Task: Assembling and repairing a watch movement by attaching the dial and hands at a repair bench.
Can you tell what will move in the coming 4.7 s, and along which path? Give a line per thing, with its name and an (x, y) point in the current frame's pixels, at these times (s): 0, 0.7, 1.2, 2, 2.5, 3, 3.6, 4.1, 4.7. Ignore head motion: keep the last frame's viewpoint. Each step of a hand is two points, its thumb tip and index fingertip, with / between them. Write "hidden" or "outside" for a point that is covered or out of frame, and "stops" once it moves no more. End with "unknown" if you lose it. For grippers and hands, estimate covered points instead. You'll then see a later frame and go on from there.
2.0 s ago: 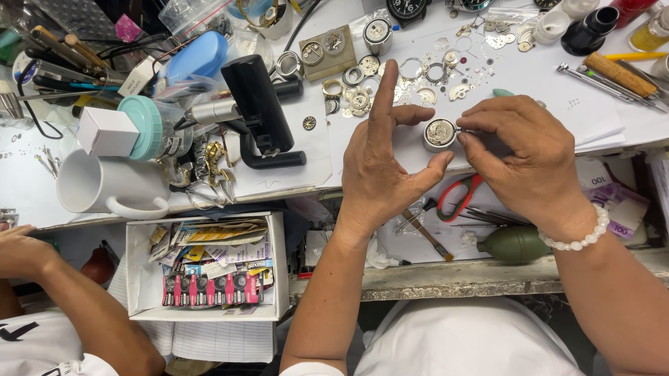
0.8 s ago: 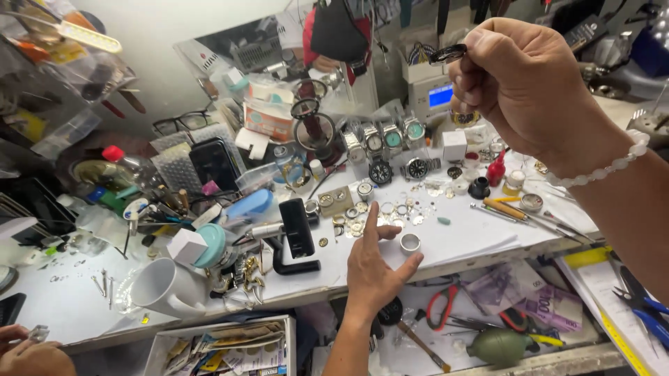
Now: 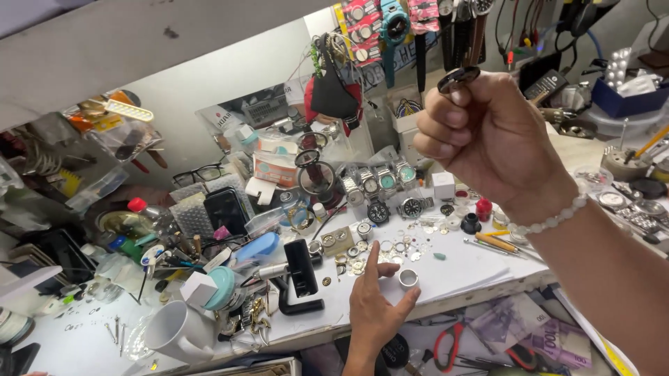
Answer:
watch movement with black dial: (458, 79) (412, 148) (419, 128) (411, 116) (404, 101) (406, 91) (403, 77) stops
left hand: (416, 289)/(375, 242) (372, 175)/(325, 116) (423, 139)/(400, 69) (417, 126)/(378, 42) (405, 102)/(367, 40) (408, 92)/(367, 31) (407, 77)/(377, 22) (410, 67)/(379, 20) (415, 68)/(379, 20)
right hand: (462, 84)/(467, 108) (431, 135)/(434, 159) (426, 116)/(434, 143) (411, 104)/(414, 97) (416, 90)/(420, 84) (424, 75)/(426, 59) (458, 65)/(434, 13) (471, 61)/(434, 31) (473, 64)/(445, 37)

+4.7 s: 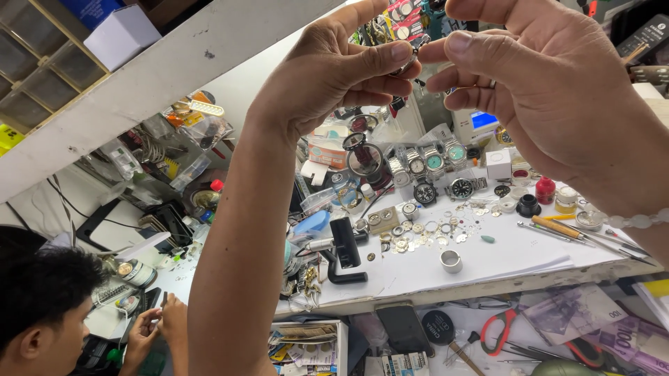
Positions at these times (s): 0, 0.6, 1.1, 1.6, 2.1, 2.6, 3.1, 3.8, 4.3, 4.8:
left hand: (404, 52)/(393, 3) (408, 51)/(395, 1) (411, 51)/outside (413, 52)/outside (412, 54)/(399, 1) (414, 54)/outside (415, 50)/outside (419, 53)/outside stops
right hand: (458, 42)/(443, 15) (454, 42)/(448, 16) (457, 43)/(452, 21) (457, 47)/(452, 22) (454, 46)/(448, 24) stops

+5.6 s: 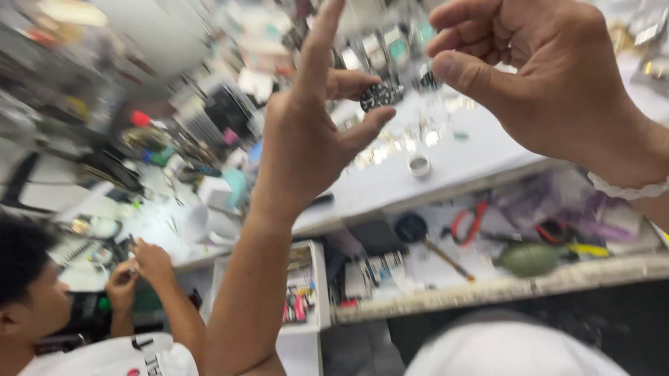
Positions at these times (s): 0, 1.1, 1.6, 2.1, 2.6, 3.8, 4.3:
watch movement with black dial: (378, 97) (415, 165) stops
left hand: (391, 115)/(332, 4) (425, 174)/(392, 122) (428, 177)/(386, 125) (426, 171)/(380, 128) (424, 169)/(379, 126) (417, 172)/(373, 127) (427, 173)/(375, 128)
right hand: (438, 60)/(440, 22) (434, 166)/(433, 159) (436, 163)/(435, 161) (434, 163)/(435, 161) (431, 163)/(433, 160) (434, 163)/(437, 159) (437, 163)/(439, 158)

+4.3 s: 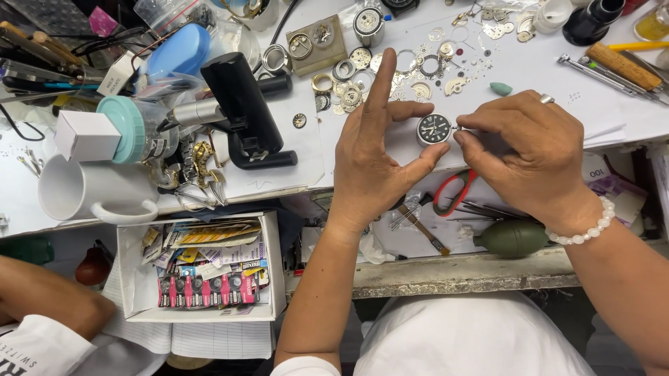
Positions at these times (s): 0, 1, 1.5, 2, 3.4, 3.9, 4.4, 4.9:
watch movement with black dial: (434, 128) (443, 107) hidden hidden (438, 125) stops
left hand: (447, 145)/(388, 62) (459, 132)/(424, 76) unknown

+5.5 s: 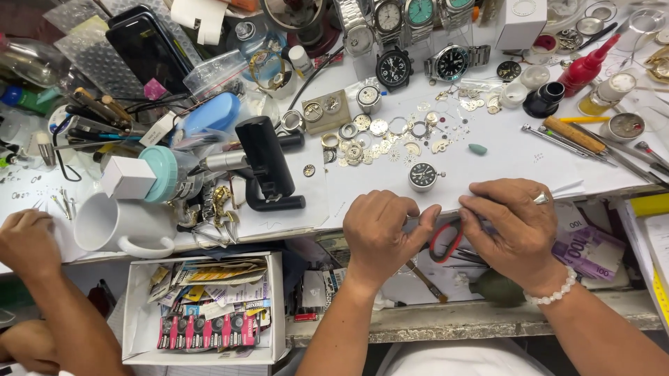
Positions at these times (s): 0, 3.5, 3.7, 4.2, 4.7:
left hand: (435, 203)/(413, 219) (401, 208)/(377, 202) (391, 204)/(368, 203) (395, 197)/(384, 200) (400, 192)/(372, 199)

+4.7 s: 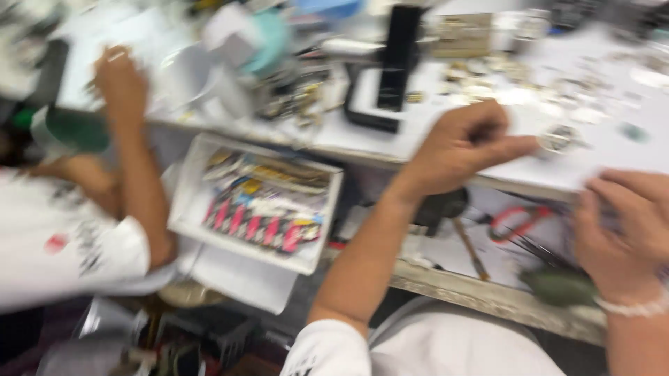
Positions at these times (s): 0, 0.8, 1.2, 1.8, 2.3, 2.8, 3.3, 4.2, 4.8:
blue and white battery blister strip: hidden hidden (403, 234) (403, 234) (442, 226) (481, 263) (471, 326) (468, 356) (341, 249)
small single-battery blister piece: hidden hidden hidden hidden hidden hidden hidden (496, 368) (527, 272)
left hand: (532, 146)/(488, 146) (512, 134)/(481, 141) (404, 206)/(385, 187) (383, 239)/(382, 224) (422, 236)/(429, 224) (469, 289)/(469, 294) (472, 336)/(471, 327) (485, 366)/(477, 362) (354, 251)/(362, 246)
right hand: (590, 188)/(594, 183) (589, 188)/(591, 189) (500, 225)/(505, 219) (466, 242)/(463, 226) (444, 257)/(449, 238) (503, 268)/(507, 283) (478, 349)/(479, 329) outside (526, 272)/(531, 271)

